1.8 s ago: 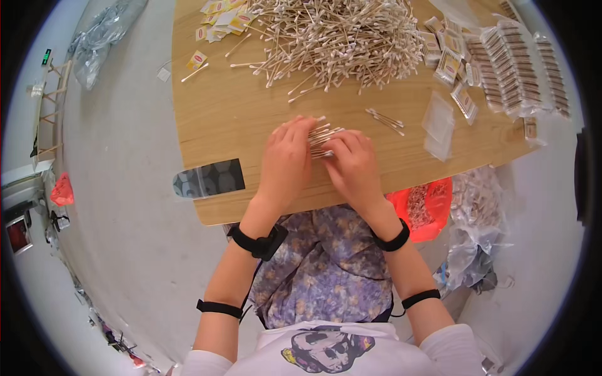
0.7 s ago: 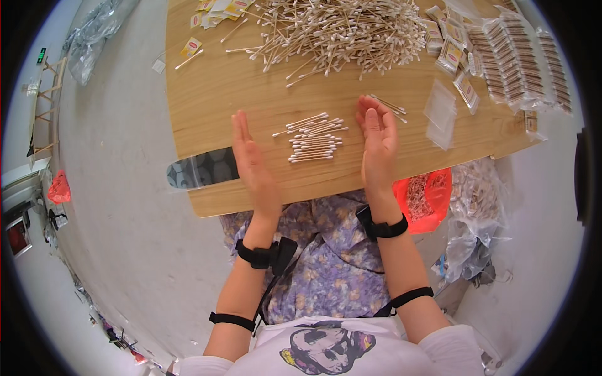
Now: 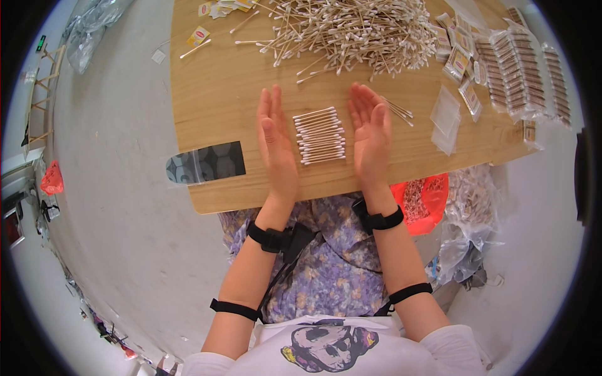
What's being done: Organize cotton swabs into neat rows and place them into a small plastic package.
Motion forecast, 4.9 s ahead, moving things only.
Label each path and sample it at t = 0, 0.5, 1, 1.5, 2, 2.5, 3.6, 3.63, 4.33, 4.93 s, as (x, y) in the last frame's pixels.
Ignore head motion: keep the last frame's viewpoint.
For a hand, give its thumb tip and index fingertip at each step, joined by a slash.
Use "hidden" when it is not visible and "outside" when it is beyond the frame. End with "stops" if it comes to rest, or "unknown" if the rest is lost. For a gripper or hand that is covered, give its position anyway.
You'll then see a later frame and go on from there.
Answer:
single cotton swab: hidden hidden hidden hidden (430, 150) (331, 176) (323, 163) (323, 163) (323, 165) hidden
left hand: (261, 118)/(267, 90) (342, 159)/(311, 114) (348, 162)/(314, 114) (347, 158)/(313, 113) (337, 153)/(312, 116) (339, 180)/(340, 175) (316, 187)/(319, 178) (317, 189)/(319, 179) (313, 186)/(313, 176) (344, 202)/(330, 157)
right hand: (383, 104)/(362, 86) (345, 123)/(342, 118) (335, 123)/(339, 119) (338, 122)/(340, 116) (438, 163)/(437, 157) (361, 185)/(360, 177) (370, 172)/(370, 154) (362, 173)/(363, 157) (343, 167)/(347, 164) (341, 150)/(346, 146)

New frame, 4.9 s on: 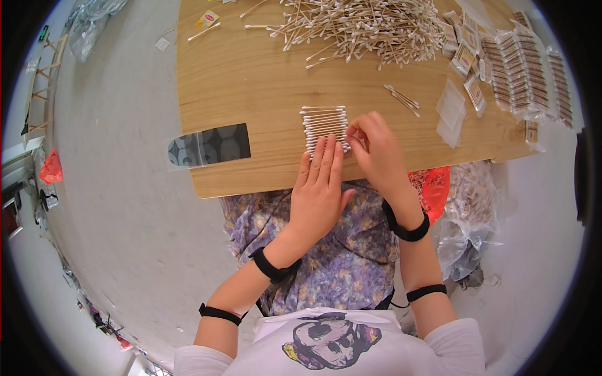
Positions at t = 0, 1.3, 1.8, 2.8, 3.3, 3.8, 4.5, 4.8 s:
bunch of cotton swabs: (325, 128) (329, 124) (329, 128) (333, 134) (331, 138) stops
left hand: (349, 191)/(337, 144) (350, 171)/(328, 120) (354, 175)/(331, 123) (358, 174)/(332, 122) (344, 191)/(327, 146) (313, 163)/(307, 121) (289, 142)/(284, 102) (306, 139)/(291, 104)
right hand: (349, 137)/(354, 133) (438, 196)/(442, 192) (346, 119)/(347, 115) (364, 112)/(365, 108) (355, 115)/(354, 112) (362, 116)/(364, 113) (444, 185)/(449, 172) (390, 129)/(379, 106)

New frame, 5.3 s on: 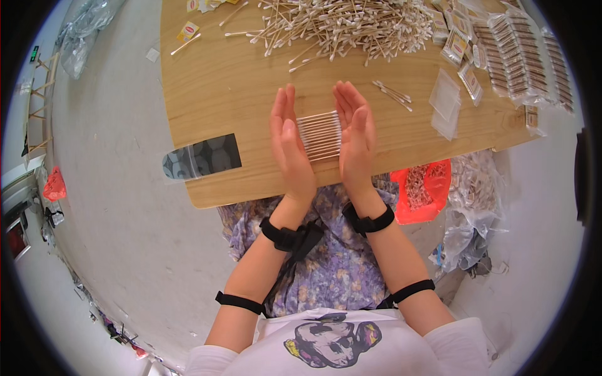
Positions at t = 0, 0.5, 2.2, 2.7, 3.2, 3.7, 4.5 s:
left hand: (289, 120)/(281, 88) (270, 133)/(260, 103) (343, 161)/(313, 111) (347, 159)/(314, 108) unknown
right hand: (368, 107)/(348, 84) (377, 113)/(356, 88) (369, 135)/(355, 133) (360, 143)/(347, 144) (358, 139)/(346, 139) (359, 137)/(345, 133) (357, 130)/(344, 126)

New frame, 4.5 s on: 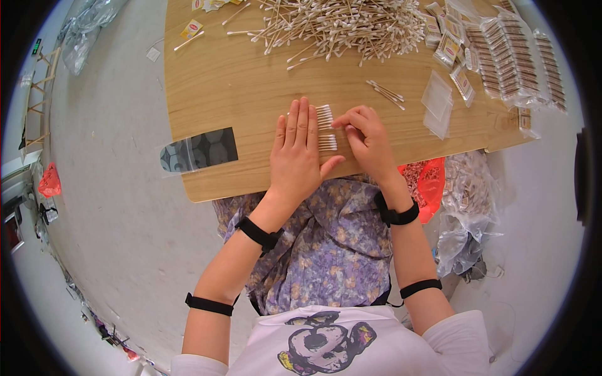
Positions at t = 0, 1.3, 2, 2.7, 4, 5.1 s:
bunch of cotton swabs: (321, 127) (322, 136) (320, 137) (312, 135) (312, 135) (242, 145)
pair of cotton swabs: hidden (320, 109) (314, 102) (334, 80) (349, 68) (349, 68)
left hand: (342, 157)/(310, 107) (341, 156)/(311, 106) (338, 158)/(308, 110) (280, 146)/(266, 116) (265, 143)/(263, 121) (204, 138)/(212, 112)
right hand: (350, 129)/(338, 124) (347, 125)/(334, 118) (334, 99)/(334, 98) (350, 96)/(352, 92) (424, 161)/(427, 140) (247, 121)/(235, 93)

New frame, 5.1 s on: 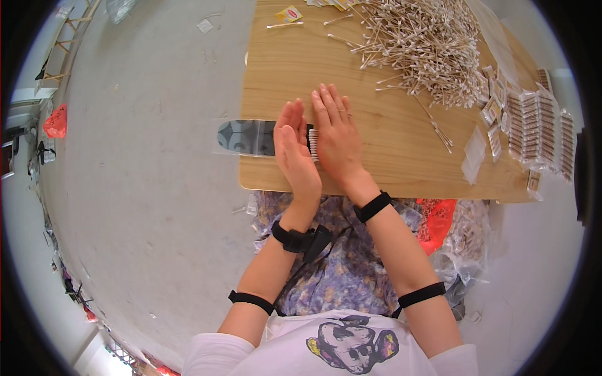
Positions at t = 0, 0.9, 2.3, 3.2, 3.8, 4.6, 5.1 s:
bunch of cotton swabs: (318, 145) (285, 136) (276, 137) (314, 147) stops
small clear plastic bag: (237, 137) (257, 137) (238, 133) (285, 145) stops
left hand: (281, 126)/(289, 103) (258, 152)/(262, 120) (288, 164)/(279, 120) (275, 269)/(280, 269) (259, 256)/(261, 256) (221, 208)/(223, 198) (282, 71)/(283, 61)
right hand: (317, 122)/(315, 92) (292, 110)/(290, 84) (315, 113)/(323, 86) unknown

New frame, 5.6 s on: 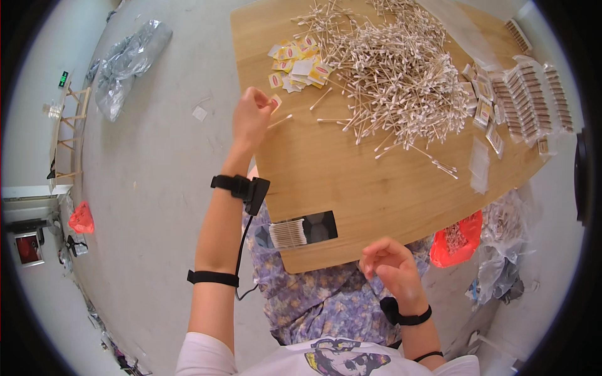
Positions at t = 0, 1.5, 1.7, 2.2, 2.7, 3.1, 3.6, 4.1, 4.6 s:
bunch of cotton swabs: (288, 233) (290, 227) (291, 227) (291, 225) (293, 226) (289, 226) stops
yellow paper label: (275, 102) (296, 228) (294, 228) (289, 228) (291, 228) (290, 227) (295, 222) (292, 224) (286, 221)
small clear plastic bag: (265, 237) (266, 230) (266, 230) (266, 230) (275, 229) (276, 228) stops
left hand: (280, 107)/(262, 105) (286, 225)/(271, 215) (283, 224)/(270, 215) (274, 218)/(269, 214) (265, 212)/(271, 219) (265, 211)/(272, 219) (271, 212)/(271, 216) (271, 211)/(271, 216) (263, 211)/(263, 211)
right hand: (374, 271)/(365, 251) (306, 219)/(312, 214) (305, 220)/(309, 215) (303, 220)/(307, 214) (314, 215)/(311, 197) (310, 219)/(308, 197) (316, 226)/(305, 223) (308, 227)/(300, 223) (327, 230)/(322, 224)

